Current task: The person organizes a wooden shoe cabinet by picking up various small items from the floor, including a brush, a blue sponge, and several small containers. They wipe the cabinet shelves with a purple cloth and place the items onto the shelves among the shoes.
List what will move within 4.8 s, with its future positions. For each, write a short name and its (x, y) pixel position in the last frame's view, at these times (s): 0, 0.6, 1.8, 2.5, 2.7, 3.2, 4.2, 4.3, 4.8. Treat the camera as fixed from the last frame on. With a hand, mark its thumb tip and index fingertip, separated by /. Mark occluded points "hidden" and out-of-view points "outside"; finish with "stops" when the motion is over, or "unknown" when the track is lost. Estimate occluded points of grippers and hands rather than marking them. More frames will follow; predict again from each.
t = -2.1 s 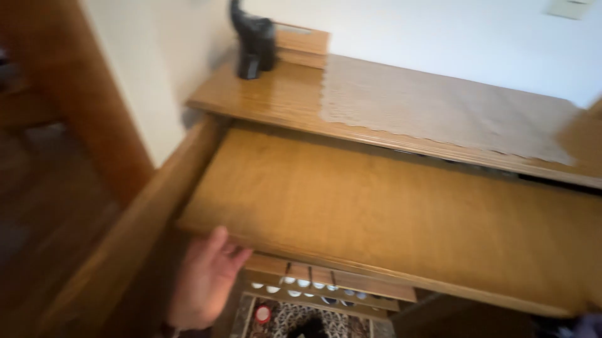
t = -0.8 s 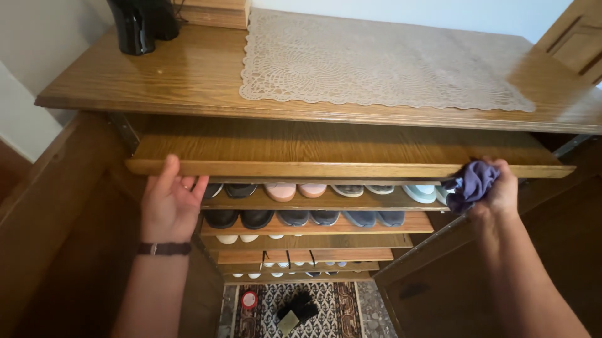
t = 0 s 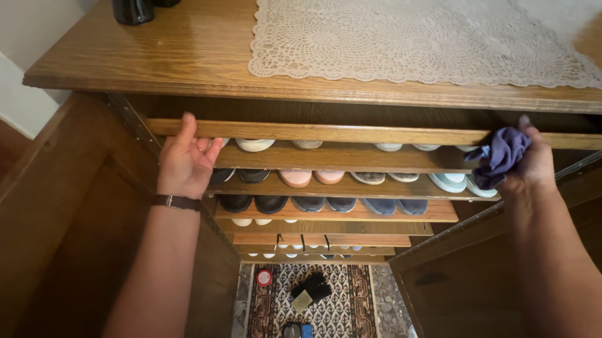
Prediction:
long wooden shelf board: (362, 122) (352, 107) (335, 127) (333, 137) (342, 117) stops
purple cloth: (499, 157) (446, 260) (440, 150) (427, 170) (429, 205) outside outside outside outside
left hand: (188, 118)/(194, 122) (197, 109)/(210, 115) (208, 116)/(213, 109) (206, 124)/(206, 120) (209, 138)/(203, 135) outside (285, 320)/(281, 328) (283, 310)/(280, 314) (280, 297)/(279, 300)
right hand: (527, 122)/(512, 130) (466, 225)/(450, 229) (461, 122)/(448, 124) (446, 142)/(437, 147) (443, 173)/(432, 185) outside outside outside (302, 319)/(301, 320)

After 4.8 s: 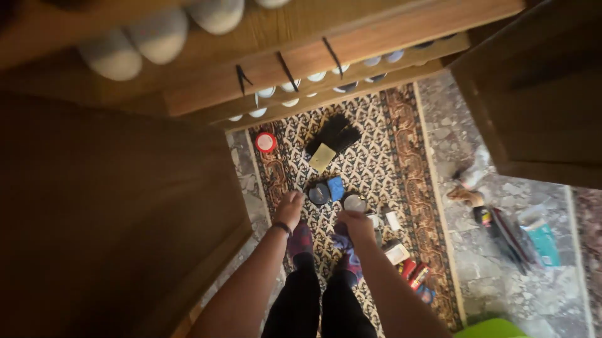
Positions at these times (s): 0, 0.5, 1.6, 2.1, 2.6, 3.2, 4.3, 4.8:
purple cloth: (344, 244) (318, 189) (321, 202) hidden hidden hidden hidden hidden
black shoe brushes: (335, 136) (335, 136) (318, 158) (327, 229) (176, 208) hidden hidden hidden
gold rectangular box: (323, 157) (319, 158) (346, 181) hidden hidden hidden hidden hidden
left hand: (300, 194)/(299, 195) (310, 163)/(308, 158) (307, 176)/(301, 170) (299, 271)/(293, 247) unknown
right hand: (339, 215)/(338, 214) (317, 172)/(321, 172) (322, 186)/(329, 182) unknown

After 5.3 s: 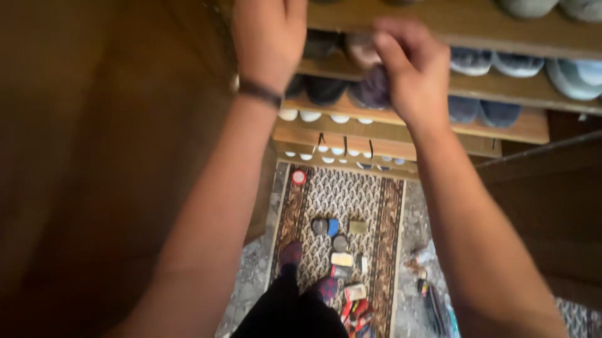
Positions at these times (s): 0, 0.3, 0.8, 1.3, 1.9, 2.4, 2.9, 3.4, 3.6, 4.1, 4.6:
purple cloth: (375, 89) (393, 224) (348, 287) (335, 267) (326, 250) (327, 246) (330, 246) (338, 225) (344, 228) (367, 240) (352, 201)
round black polish tin: (320, 226) (320, 226) (320, 226) (320, 226) (315, 225) (316, 228) (324, 219) (361, 209) (373, 226) (381, 221) (339, 174)
right hand: (385, 41)/(379, 33) (414, 205)/(393, 205) (353, 276)/(348, 274) (339, 255)/(337, 260) (319, 255)/(336, 243) (319, 250)/(337, 242) (334, 244)/(335, 241) (339, 230)/(342, 217) (368, 212)/(370, 203) (391, 209)/(395, 196) (373, 151)/(355, 153)

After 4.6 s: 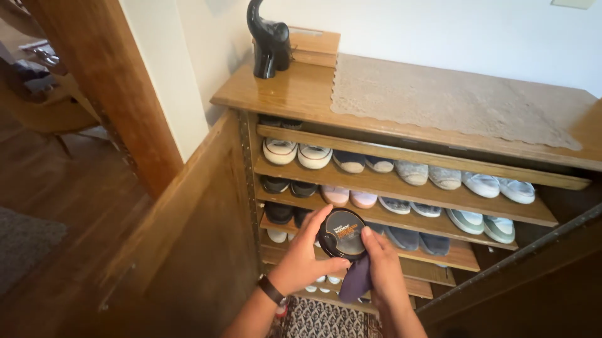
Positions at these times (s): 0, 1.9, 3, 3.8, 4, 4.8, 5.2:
purple cloth: (357, 280) hidden outside outside outside outside outside
round black polish tin: (343, 234) (326, 131) hidden hidden hidden hidden hidden
left hand: (347, 263)/(329, 205) (335, 150)/(322, 124) (321, 112)/(320, 105) outside outside outside outside

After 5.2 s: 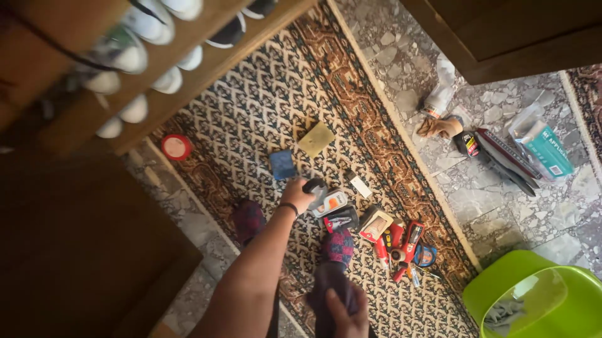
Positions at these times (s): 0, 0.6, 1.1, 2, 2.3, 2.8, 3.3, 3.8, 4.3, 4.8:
purple cloth: (331, 293) hidden hidden hidden hidden hidden hidden hidden hidden outside

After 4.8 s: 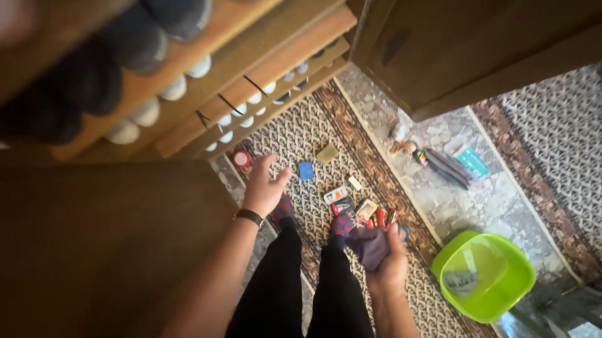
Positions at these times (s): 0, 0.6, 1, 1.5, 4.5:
purple cloth: (370, 248) (318, 229) (314, 235) hidden (351, 186)
round red tin: (242, 159) (242, 159) (240, 167) (247, 177) outside
left hand: (288, 171)/(273, 156) (260, 194)/(249, 194) (246, 166)/(231, 159) (252, 179)/(245, 174) outside
right hand: (396, 224)/(372, 228) (329, 216)/(318, 217) (327, 224)/(318, 226) unknown

